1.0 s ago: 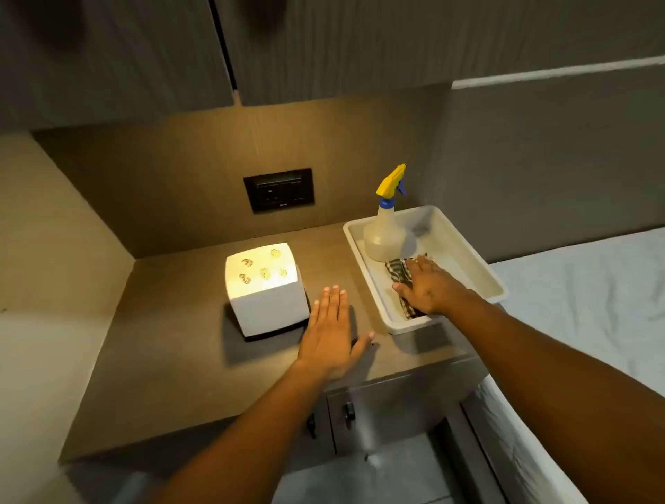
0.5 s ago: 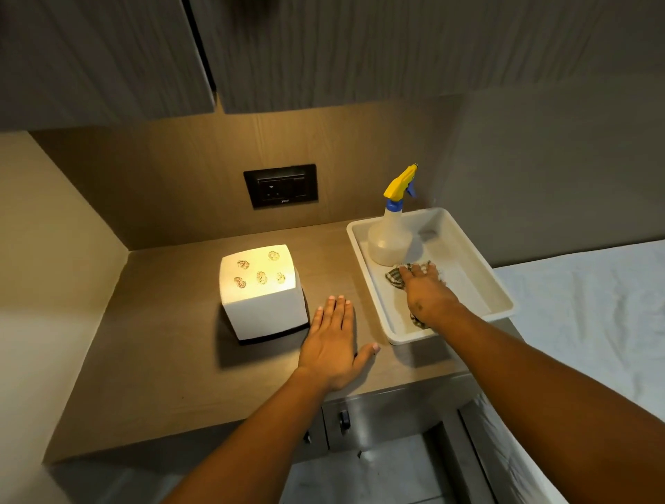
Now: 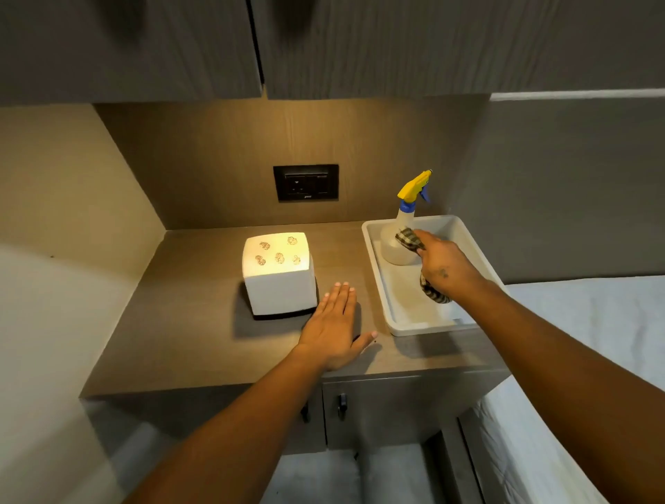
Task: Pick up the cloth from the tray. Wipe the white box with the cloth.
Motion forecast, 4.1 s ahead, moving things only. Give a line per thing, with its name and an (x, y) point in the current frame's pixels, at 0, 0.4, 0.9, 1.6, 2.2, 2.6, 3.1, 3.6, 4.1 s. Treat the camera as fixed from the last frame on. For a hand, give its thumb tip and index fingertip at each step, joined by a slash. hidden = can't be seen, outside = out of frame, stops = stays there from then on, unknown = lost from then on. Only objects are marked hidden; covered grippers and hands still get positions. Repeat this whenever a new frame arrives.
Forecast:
checkered cloth: (424, 266) (361, 238) (299, 238) (279, 238) (274, 236) (268, 238) (262, 237) stops
left hand: (377, 329)/(352, 285) (343, 301)/(311, 246) (279, 288)/(226, 236) (288, 296)/(260, 247) (287, 295)/(259, 249) (285, 298)/(259, 250) (286, 296)/(262, 249) (289, 298)/(266, 257) (286, 297)/(265, 258)
right hand: (421, 250)/(413, 231) (364, 233)/(352, 198) (295, 226)/(291, 205) (270, 236)/(275, 218) (241, 244)/(243, 229) (259, 235)/(261, 221) (262, 248)/(258, 228) (236, 252)/(240, 237) (237, 240)/(243, 226)

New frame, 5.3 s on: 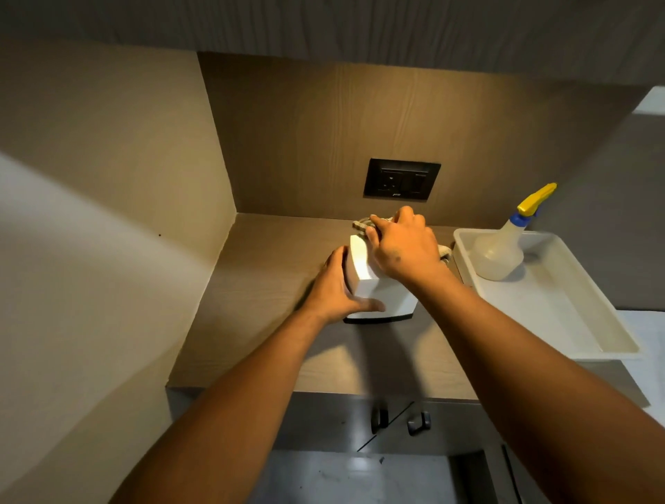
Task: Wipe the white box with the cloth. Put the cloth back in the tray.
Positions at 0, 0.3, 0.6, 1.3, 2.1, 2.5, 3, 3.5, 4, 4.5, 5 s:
checkered cloth: (397, 237) (376, 254) (408, 242) (402, 236) (408, 255) (400, 260) (406, 241) (395, 247) (408, 254) (466, 264) (574, 306)
left hand: (387, 308)/(355, 251) (370, 281)/(369, 278) (385, 309)/(354, 249) (386, 311)/(355, 249) (382, 308)/(352, 249) (381, 294)/(360, 252) (390, 307)/(356, 248) (384, 312)/(359, 255) (384, 307)/(358, 251) (424, 306)/(378, 225) (492, 359)/(459, 305)
right hand: (369, 226)/(375, 216) (347, 265)/(350, 245) (394, 233)/(398, 223) (384, 226)/(389, 219) (390, 255)/(402, 234) (368, 263)/(379, 242) (378, 220)/(382, 226) (374, 234)/(375, 224) (366, 245)/(373, 230) (494, 233)/(474, 233) (593, 271)/(572, 282)

